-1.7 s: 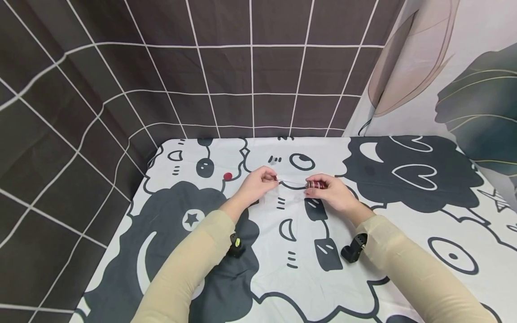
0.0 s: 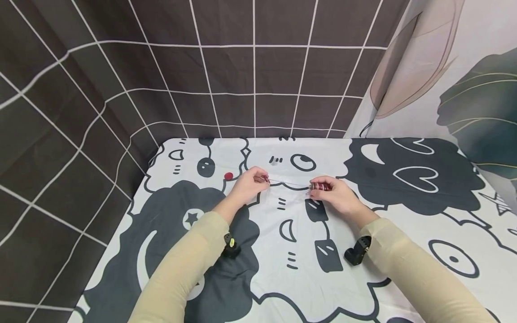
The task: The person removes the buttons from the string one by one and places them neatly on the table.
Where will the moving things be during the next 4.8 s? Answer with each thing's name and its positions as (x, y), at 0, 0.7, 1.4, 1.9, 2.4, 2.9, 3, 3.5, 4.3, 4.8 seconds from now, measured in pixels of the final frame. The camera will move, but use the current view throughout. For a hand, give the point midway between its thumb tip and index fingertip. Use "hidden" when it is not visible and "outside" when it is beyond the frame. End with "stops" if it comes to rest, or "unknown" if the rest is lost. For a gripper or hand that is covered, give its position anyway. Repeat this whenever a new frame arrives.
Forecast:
dark red button: (263, 179) (252, 175) (241, 172) (239, 172) (239, 174) (238, 176) (238, 175) (240, 177) (240, 174) hidden
left hand: (271, 179) (261, 176) (247, 172) (244, 172) (244, 173) (244, 175) (244, 175) (244, 174) (245, 172) (252, 171)

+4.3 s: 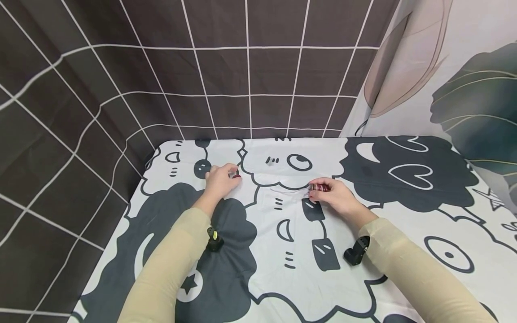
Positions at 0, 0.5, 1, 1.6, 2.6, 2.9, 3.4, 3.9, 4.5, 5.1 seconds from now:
left hand: (242, 173) (249, 172) (259, 177) (268, 177) (282, 179) (288, 179) (295, 181) (301, 181) (303, 182) (307, 187)

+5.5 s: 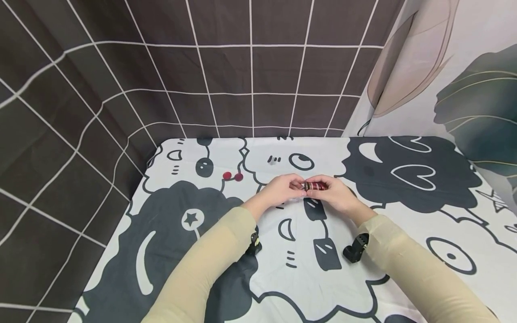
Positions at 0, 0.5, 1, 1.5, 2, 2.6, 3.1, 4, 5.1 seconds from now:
brown button: hidden hidden hidden hidden hidden (300, 186) (298, 185) (294, 184) (284, 181)
left hand: (310, 188) (311, 187) (312, 187) (310, 187) (307, 187) (306, 187) (306, 187) (301, 186) (291, 183)

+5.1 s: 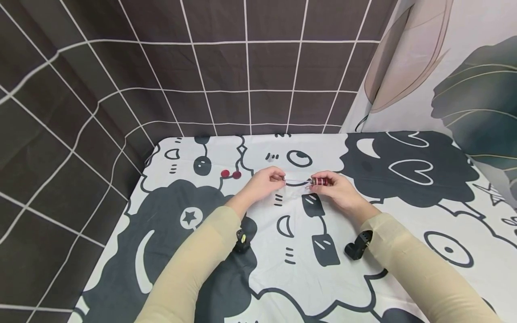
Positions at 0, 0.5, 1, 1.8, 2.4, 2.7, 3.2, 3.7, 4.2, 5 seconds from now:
brown button: (282, 178) (274, 174) (266, 172) (260, 171) (251, 170) (249, 169) (246, 171) (244, 173) stops
left hand: (289, 180) (283, 174) (276, 172) (269, 171) (261, 169) (258, 168) (255, 170) (253, 173) stops

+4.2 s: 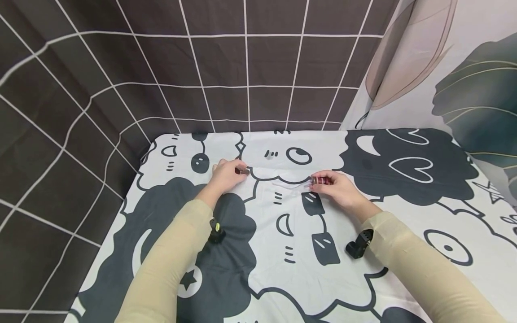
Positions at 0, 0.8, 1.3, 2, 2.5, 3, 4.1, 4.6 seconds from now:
left hand: (249, 172) (250, 172) (253, 168) (261, 168) (269, 172) (278, 175) (292, 176) (297, 177)

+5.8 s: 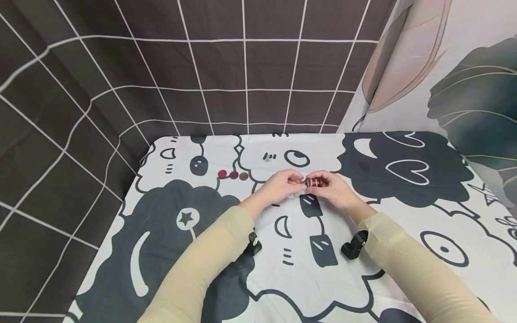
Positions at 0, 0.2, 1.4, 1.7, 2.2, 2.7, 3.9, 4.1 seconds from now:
small dark button: hidden hidden (299, 180) (297, 180) (292, 178) (286, 176) (271, 174) (268, 174)
left hand: (309, 182) (310, 183) (305, 181) (303, 181) (300, 180) (294, 177) (278, 175) (276, 176)

